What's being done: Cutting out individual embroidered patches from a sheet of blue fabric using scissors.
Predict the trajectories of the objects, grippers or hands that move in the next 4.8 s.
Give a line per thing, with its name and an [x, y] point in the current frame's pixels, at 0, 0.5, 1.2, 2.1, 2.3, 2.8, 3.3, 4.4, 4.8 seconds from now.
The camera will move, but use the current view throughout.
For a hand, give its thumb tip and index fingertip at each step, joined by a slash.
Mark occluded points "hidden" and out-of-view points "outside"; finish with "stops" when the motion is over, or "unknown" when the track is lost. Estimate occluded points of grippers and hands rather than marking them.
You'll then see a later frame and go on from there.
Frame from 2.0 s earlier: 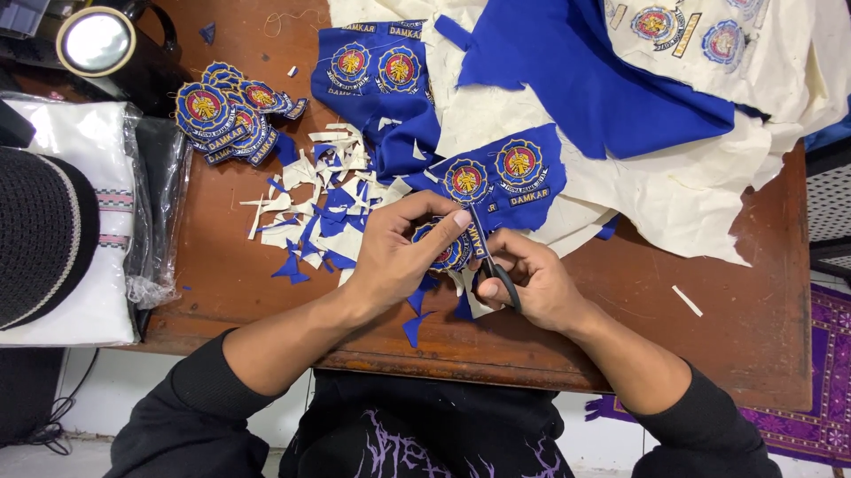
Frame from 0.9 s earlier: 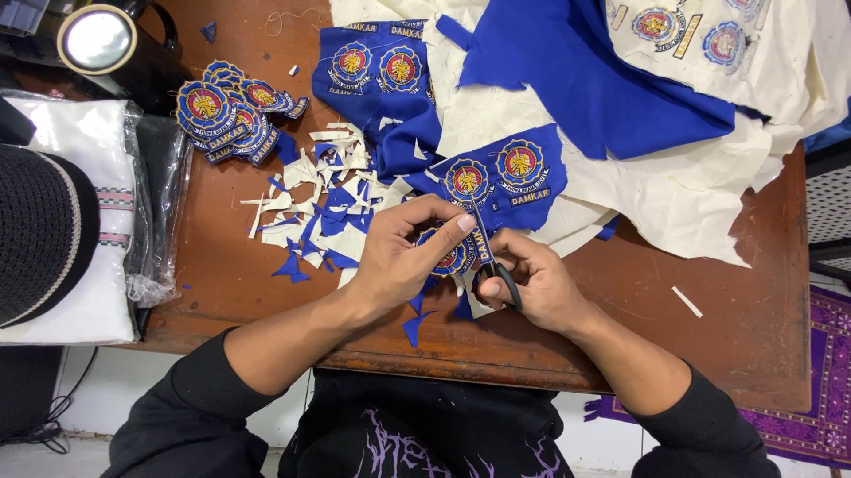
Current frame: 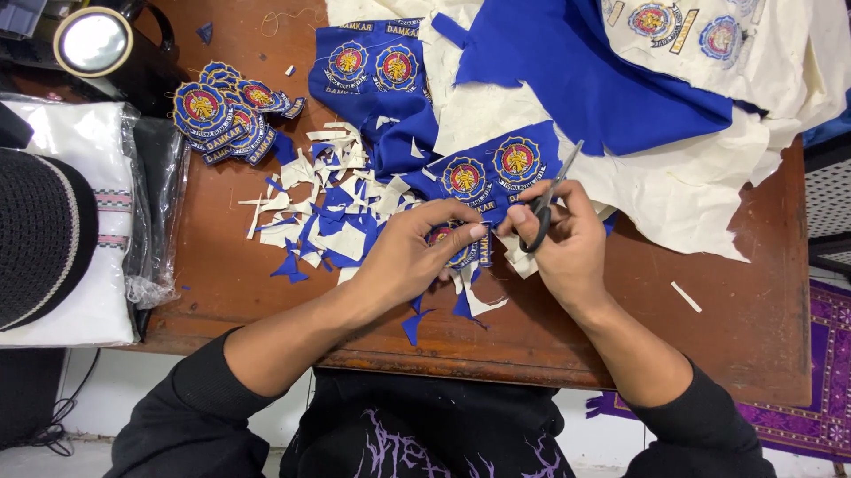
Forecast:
black-handled scissors: [547, 202] [521, 219] [497, 247] [490, 242] stops
trimmed embroidered patch: [456, 244] [461, 214] [437, 197] [430, 198] stops
left hand: [480, 229]/[486, 227] [469, 210]/[455, 184] [467, 210]/[449, 191] [460, 212]/[445, 184] [462, 211]/[446, 185] [463, 214]/[450, 188] stops
right hand: [512, 207]/[522, 192] [485, 235]/[504, 206] [478, 264]/[483, 227] [487, 268]/[473, 241] [485, 270]/[473, 243] [482, 271]/[469, 244] [484, 274]/[472, 247] stops

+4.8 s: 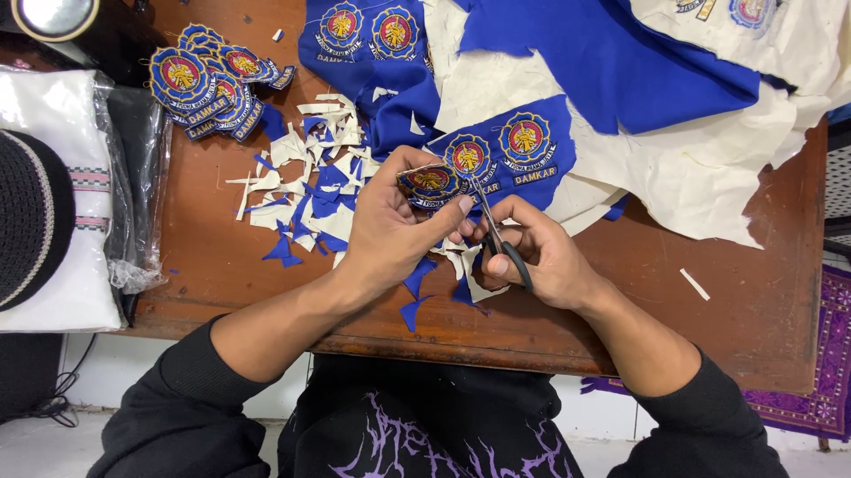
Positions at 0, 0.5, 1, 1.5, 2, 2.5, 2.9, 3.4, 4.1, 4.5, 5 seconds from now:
black-handled scissors: [493, 232] [494, 235] [495, 230] [523, 200] [548, 198] [555, 189] [553, 189] [548, 194] [553, 196] [573, 187] [580, 181]
trimmed embroidered patch: [433, 187] [433, 185] [431, 184] [454, 200] [486, 236] [496, 228] [498, 227] [486, 233] [488, 226] [505, 213] [504, 208]
left hand: [468, 201]/[453, 174] [464, 200]/[449, 173] [465, 199]/[450, 170] [458, 185]/[461, 187] [492, 240]/[481, 219] [486, 238]/[485, 226] [492, 229]/[492, 223] [462, 183]/[464, 212] [478, 203]/[476, 199] [489, 232]/[483, 203] [481, 205]/[484, 206]
right hand: [487, 265]/[478, 236] [486, 267]/[481, 235] [480, 263]/[481, 234] [495, 219]/[501, 195] [491, 223]/[524, 177] [511, 204]/[533, 178] [509, 200]/[535, 173] [500, 210]/[528, 181] [507, 207]/[536, 179] [526, 192]/[559, 170] [535, 187]/[565, 168]

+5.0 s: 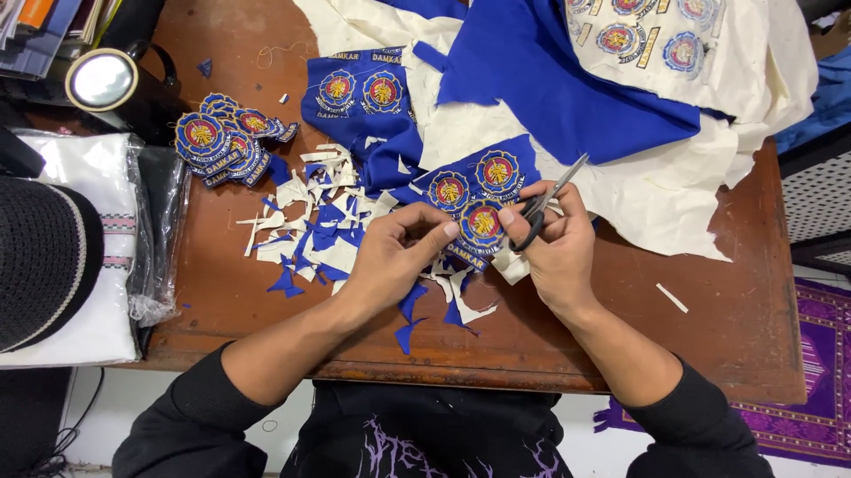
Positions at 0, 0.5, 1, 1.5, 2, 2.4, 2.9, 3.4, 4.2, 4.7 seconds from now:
black-handled scissors: [541, 204] [524, 214] [516, 224] [524, 216] [511, 227] [514, 228] [517, 221] [526, 212] [501, 214] [513, 204]
trimmed embroidered patch: [477, 231] [473, 216] [469, 225] [470, 235] [460, 257] [461, 260] [467, 255] [475, 247] [196, 127] [204, 133]
left hand: [457, 228]/[460, 229] [448, 220]/[451, 223] [447, 218]/[449, 215] [451, 226]/[453, 230] [457, 228]/[465, 240] [463, 234]/[463, 242] [462, 237]/[462, 239] [463, 237]/[463, 235] [153, 136]/[161, 128] [296, 150]/[307, 153]
right hand: [502, 211]/[529, 195] [484, 228]/[509, 202] [470, 239]/[500, 208] [482, 232]/[507, 203] [469, 256]/[487, 219] [470, 252]/[492, 216] [475, 242]/[498, 210] [486, 228]/[510, 201] [474, 230]/[485, 202] [494, 223]/[506, 193]

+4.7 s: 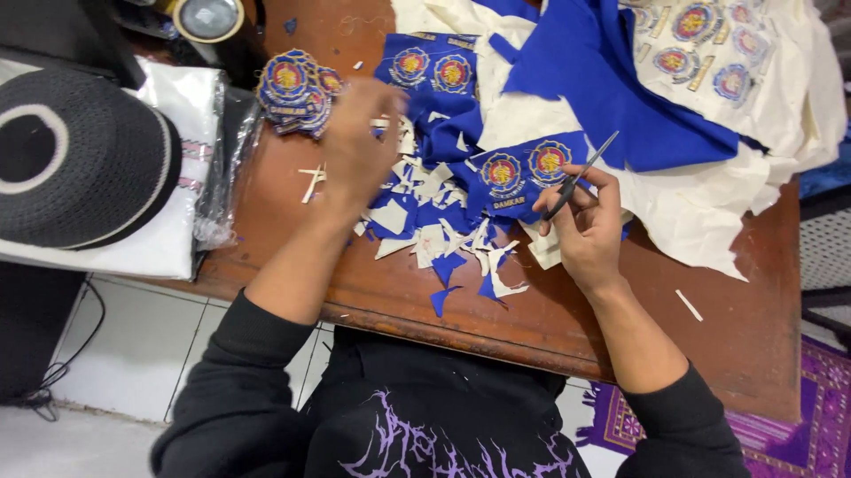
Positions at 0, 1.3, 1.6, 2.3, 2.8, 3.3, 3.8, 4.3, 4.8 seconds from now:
black-handled scissors: [573, 183] [529, 210] [520, 216] [525, 212] [525, 213] [528, 210] [524, 212] [527, 210] [530, 215]
blue fabric piece with embroidered emblems: [524, 170] [477, 119] [477, 119] [496, 129] [502, 129] [507, 145] [503, 138] [502, 146] [514, 166]
left hand: [389, 103]/[401, 106] [476, 101]/[466, 87] [467, 108]/[457, 95] [487, 126]/[450, 82] [496, 129]/[486, 128] [506, 149]/[496, 145] [500, 131]/[491, 136] [496, 151]/[489, 154] [505, 167]/[501, 171]
right hand: [554, 198]/[568, 174] [531, 235]/[520, 201] [520, 235]/[516, 207] [525, 234]/[525, 203] [525, 231]/[524, 207] [528, 228]/[522, 200] [524, 231]/[519, 200] [528, 231]/[519, 190] [530, 238]/[522, 218]

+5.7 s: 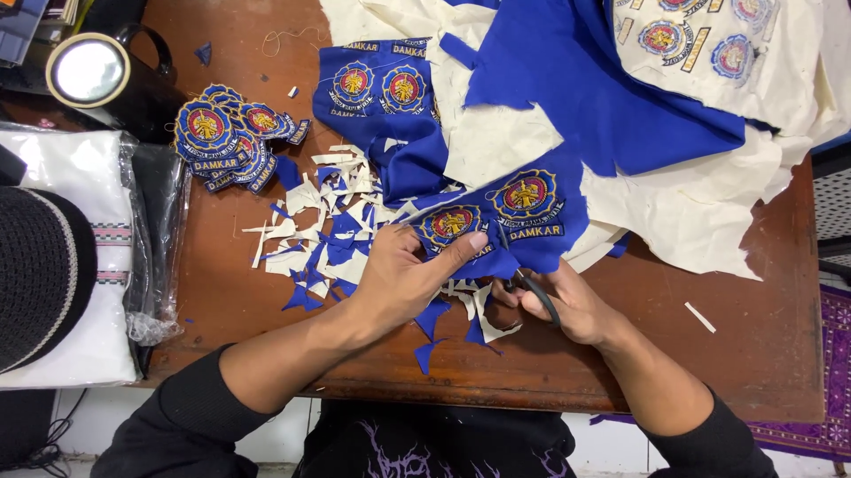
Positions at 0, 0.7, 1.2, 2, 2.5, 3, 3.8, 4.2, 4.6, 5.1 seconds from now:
blue fabric piece with embroidered emblems: [495, 218] [482, 208] [477, 206] [481, 218] [485, 224] [487, 231] [485, 228] [481, 225] [484, 232] [486, 237]
left hand: [478, 241]/[482, 236] [462, 236]/[467, 234] [463, 226]/[465, 235] [469, 231]/[443, 247] [473, 233]/[431, 253] [478, 238]/[418, 262] [475, 240]/[471, 247] [471, 231]/[471, 228] [473, 238]/[474, 239] [473, 244]/[473, 243]
right hand: [516, 299]/[485, 255] [503, 300]/[496, 260] [508, 298]/[506, 270] [503, 297]/[497, 271] [502, 292]/[475, 278] [508, 297]/[473, 268] [493, 297]/[496, 305] [493, 295]/[496, 301] [492, 297]/[492, 296] [499, 299]/[485, 283]

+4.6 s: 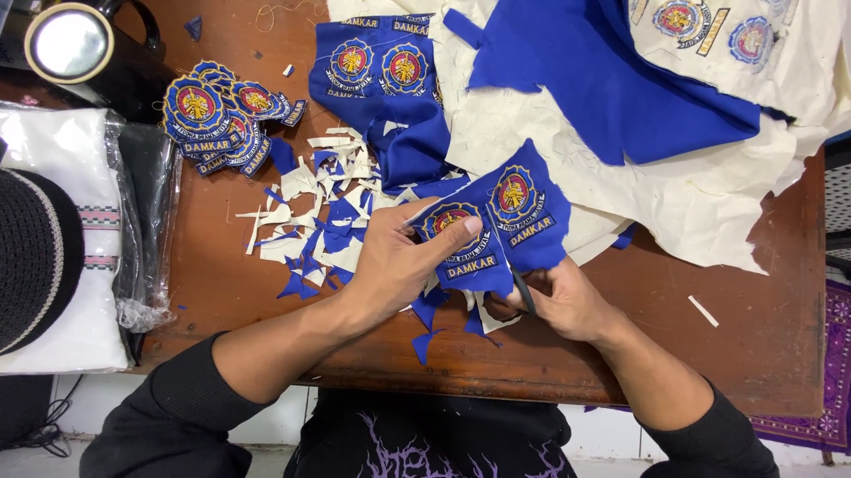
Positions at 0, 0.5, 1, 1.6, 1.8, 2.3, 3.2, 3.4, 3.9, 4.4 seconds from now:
black-handled scissors: [515, 276] [515, 275] [502, 291] [527, 290] [527, 289] [523, 289] [519, 290] [518, 290] [514, 294] [507, 292]
blue fabric piece with embroidered emblems: [487, 220] [489, 226] [476, 254] [487, 265] [486, 263] [488, 271] [492, 274] [491, 274] [495, 284] [496, 286]
left hand: [475, 227]/[477, 228] [475, 233]/[475, 232] [456, 233]/[488, 215] [466, 286]/[508, 228] [463, 287]/[504, 226] [469, 296]/[511, 236] [474, 301]/[515, 241] [473, 302]/[513, 244] [480, 310]/[521, 256] [478, 310]/[521, 249]
right hand: [494, 289]/[493, 287] [501, 291]/[487, 274] [510, 309]/[512, 301] [525, 305]/[505, 285] [532, 309]/[518, 291] [526, 309]/[515, 291] [522, 312]/[528, 310] [519, 312]/[527, 311] [517, 312]/[526, 316] [519, 312]/[529, 321]

